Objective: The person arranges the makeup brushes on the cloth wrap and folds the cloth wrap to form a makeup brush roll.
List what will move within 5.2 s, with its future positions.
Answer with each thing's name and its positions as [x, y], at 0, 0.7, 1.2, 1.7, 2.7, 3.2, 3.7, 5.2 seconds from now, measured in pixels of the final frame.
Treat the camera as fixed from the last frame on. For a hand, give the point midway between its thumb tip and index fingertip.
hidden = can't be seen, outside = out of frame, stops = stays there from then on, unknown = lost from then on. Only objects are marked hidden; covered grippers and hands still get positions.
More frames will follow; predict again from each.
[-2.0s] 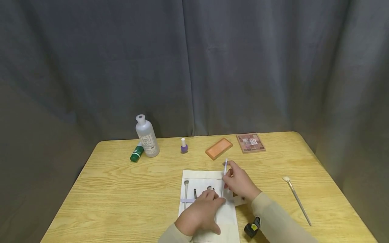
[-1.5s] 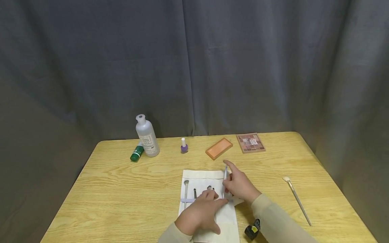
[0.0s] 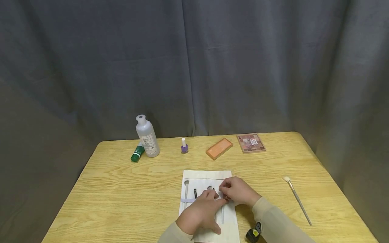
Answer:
gray-handled makeup brush with cream bristles: [298, 200] [298, 200] [298, 200] [293, 196] [283, 187] [260, 170] [241, 168] [230, 191]
left hand: [224, 211] [230, 206] stops
right hand: [219, 185] [226, 177] [251, 172] [275, 175] [276, 166] [260, 155] [242, 159] [227, 168]

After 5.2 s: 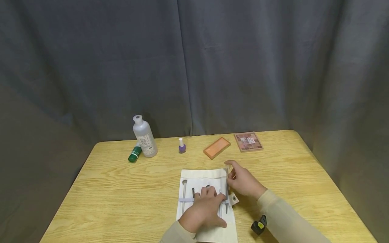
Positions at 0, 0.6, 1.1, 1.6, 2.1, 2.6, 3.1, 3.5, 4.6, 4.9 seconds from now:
thin lavender makeup brush: [221, 205] [221, 205] [221, 205] [221, 205] [221, 205] [221, 205] [223, 194] [215, 190] stops
gray-handled makeup brush with cream bristles: [227, 190] [227, 201] [228, 203] [229, 204] [229, 204] [229, 204] [228, 188] [216, 184] [212, 183] [212, 183]
left hand: [226, 206] [225, 205] [226, 206] [225, 206] [223, 207] [207, 199] [194, 209] [202, 227] [211, 229] [204, 215]
right hand: [225, 168] [222, 180] [222, 184] [226, 182] [230, 192] [232, 190] [226, 172] [212, 168] [230, 228] [233, 216]

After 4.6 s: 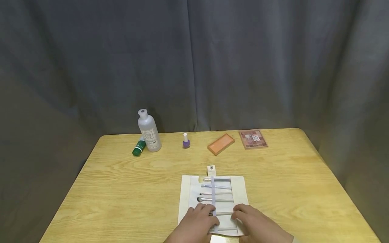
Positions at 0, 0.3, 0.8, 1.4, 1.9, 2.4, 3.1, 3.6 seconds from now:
cream cloth brush wrap: [213, 205] [213, 201] [214, 197] [215, 196] [215, 190] [216, 185] [214, 187] [213, 188]
left hand: [214, 224] [208, 211] [196, 199] [199, 206] [195, 193] [194, 177] [215, 184] [213, 185]
right hand: [233, 224] [237, 213] [238, 199] [239, 208] [239, 194] [238, 177] [214, 164] [212, 174]

